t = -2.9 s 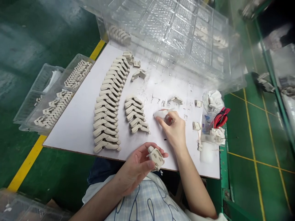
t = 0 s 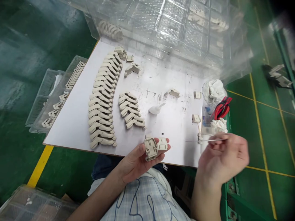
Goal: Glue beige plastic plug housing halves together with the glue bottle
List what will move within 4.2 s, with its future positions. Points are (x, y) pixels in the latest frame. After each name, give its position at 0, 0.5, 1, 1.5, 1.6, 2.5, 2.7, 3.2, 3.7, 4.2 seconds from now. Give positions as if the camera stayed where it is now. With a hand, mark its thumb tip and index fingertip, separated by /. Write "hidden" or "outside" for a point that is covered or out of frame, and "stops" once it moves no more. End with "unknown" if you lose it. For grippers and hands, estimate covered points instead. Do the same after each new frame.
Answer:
thin metal rod: (216, 140) (227, 129) stops
beige housing body with knob: (151, 149) (155, 153) (155, 168) (154, 146) (155, 146) (156, 144) (158, 145) (159, 147) (160, 148) (158, 151)
rounded beige housing cover: (162, 144) (167, 147) (168, 155) (173, 149) (168, 147) (158, 144) (159, 146) (159, 149) (160, 151) (159, 152)
left hand: (144, 143)/(156, 142) (148, 149)/(162, 147) (151, 177)/(166, 169) (157, 155)/(162, 142) (158, 153)/(159, 138) (156, 146)/(157, 143) (155, 147)/(158, 147) (158, 149)/(158, 153) (158, 149)/(157, 157) (155, 147)/(154, 156)
right hand: (231, 134)/(225, 143) (239, 131)/(243, 136) (173, 151)/(167, 155) (173, 155)/(168, 140) (165, 154)/(168, 142) (159, 150)/(160, 139) (161, 150)/(159, 144) (160, 151)/(160, 151) (162, 152)/(161, 155) (158, 154)/(158, 156)

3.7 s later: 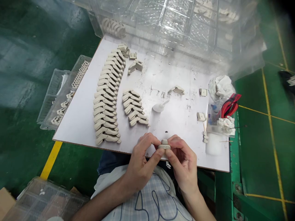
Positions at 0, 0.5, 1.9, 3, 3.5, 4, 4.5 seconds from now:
translucent glue bottle: (158, 107) (158, 107) (158, 107) (204, 115) (204, 139) (198, 136) (195, 135)
beige housing body with knob: (164, 145) (162, 148) (154, 147) (149, 146) (146, 143) stops
rounded beige housing cover: (165, 148) (163, 150) (155, 149) (149, 144) (146, 140) stops
square beige housing half: (201, 117) (201, 117) (200, 116) (163, 141) (160, 137) stops
left hand: (162, 147)/(161, 154) (159, 144)/(159, 154) (150, 144)/(161, 141) (142, 140)/(157, 142) (141, 136)/(155, 136) stops
right hand: (167, 149)/(166, 152) (163, 151)/(162, 153) (205, 119)/(198, 114) (209, 116)/(203, 116) (195, 130)/(205, 147) (190, 122)/(201, 147) (185, 122)/(198, 145)

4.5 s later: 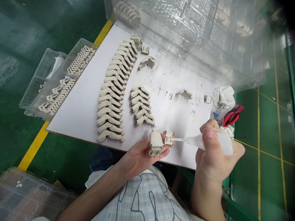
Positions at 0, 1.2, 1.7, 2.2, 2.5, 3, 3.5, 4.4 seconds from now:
translucent glue bottle: (212, 142) (206, 123) (187, 122) stops
thin metal rod: (240, 137) (240, 137) (235, 144) (228, 156) (214, 151) (272, 163) (265, 154) (253, 140)
beige housing body with knob: (156, 143) (154, 142) (159, 143) (161, 142) (162, 142) (162, 144) (171, 155) (164, 141)
rounded beige housing cover: (156, 140) (155, 139) (159, 138) (162, 136) (163, 136) (162, 139) (172, 154) (164, 140)
square beige housing half: (169, 138) (171, 137) (177, 137) (176, 138) (176, 139) (178, 140) (198, 150) (180, 149)
left hand: (150, 134)/(165, 136) (149, 134)/(163, 135) (154, 134)/(164, 133) (157, 133)/(166, 133) (157, 133)/(168, 134) (158, 134)/(169, 135) (165, 145)/(179, 152) (163, 141)/(163, 133)
right hand: (204, 128)/(211, 152) (208, 123)/(197, 122) (243, 133)/(249, 136) (246, 155)/(229, 162) (211, 146)/(200, 152) (276, 162)/(260, 168) (245, 144)/(244, 145) (173, 156)/(179, 144)

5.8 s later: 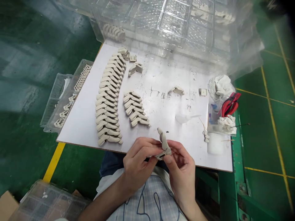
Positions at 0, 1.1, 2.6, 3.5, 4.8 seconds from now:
translucent glue bottle: (181, 118) (181, 118) (181, 118) (181, 118) (196, 139)
beige housing body with knob: (164, 142) (160, 143) (140, 127) stops
beige housing body with knob: (176, 91) (176, 91) (176, 91) (157, 153) (162, 145)
left hand: (158, 148)/(162, 153) (155, 151)/(161, 150) (136, 166)/(150, 167) (145, 148)/(161, 149) (153, 139)/(165, 141)
right hand: (159, 154)/(165, 142) (156, 154)/(162, 144) (201, 94)/(204, 93) (172, 150)/(166, 148) (191, 125)/(196, 147)

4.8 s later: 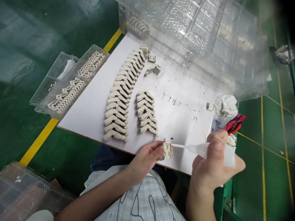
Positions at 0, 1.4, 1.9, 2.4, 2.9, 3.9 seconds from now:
translucent glue bottle: (213, 153) (214, 155) (210, 158) (210, 159) (219, 131) (190, 114)
left hand: (166, 144)/(173, 147) (166, 144)/(173, 145) (166, 143)/(174, 145) (166, 143)/(173, 146) (162, 142)/(170, 147) (164, 159)/(169, 150)
right hand: (213, 139)/(209, 160) (209, 138)/(209, 164) (204, 142)/(206, 168) (205, 143)/(207, 168) (233, 130)/(208, 134) (219, 125)/(226, 119)

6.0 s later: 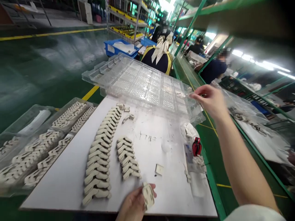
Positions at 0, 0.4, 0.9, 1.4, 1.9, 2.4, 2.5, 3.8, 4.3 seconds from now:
thin metal rod: hidden hidden (207, 162) (196, 177) (184, 180) (218, 180) (235, 179) hidden hidden
beige housing body with knob: (148, 196) (150, 201) (150, 196) (150, 194) (150, 194) (150, 194) (148, 194) (153, 192) (154, 191)
left hand: (139, 190)/(151, 186) (142, 189)/(157, 188) (142, 185)/(155, 184) (144, 183)/(156, 184) (145, 184)/(156, 183) (143, 183)/(155, 183) (142, 182)/(154, 182) (158, 198)/(152, 188) (159, 198)/(154, 192)
right hand: (188, 99)/(191, 100) (166, 200)/(162, 203) (209, 162)/(211, 166) (214, 174)/(211, 182) (189, 173)/(184, 180) (231, 179)/(227, 186) (248, 181)/(243, 185) (160, 200)/(160, 187) (161, 203)/(162, 190)

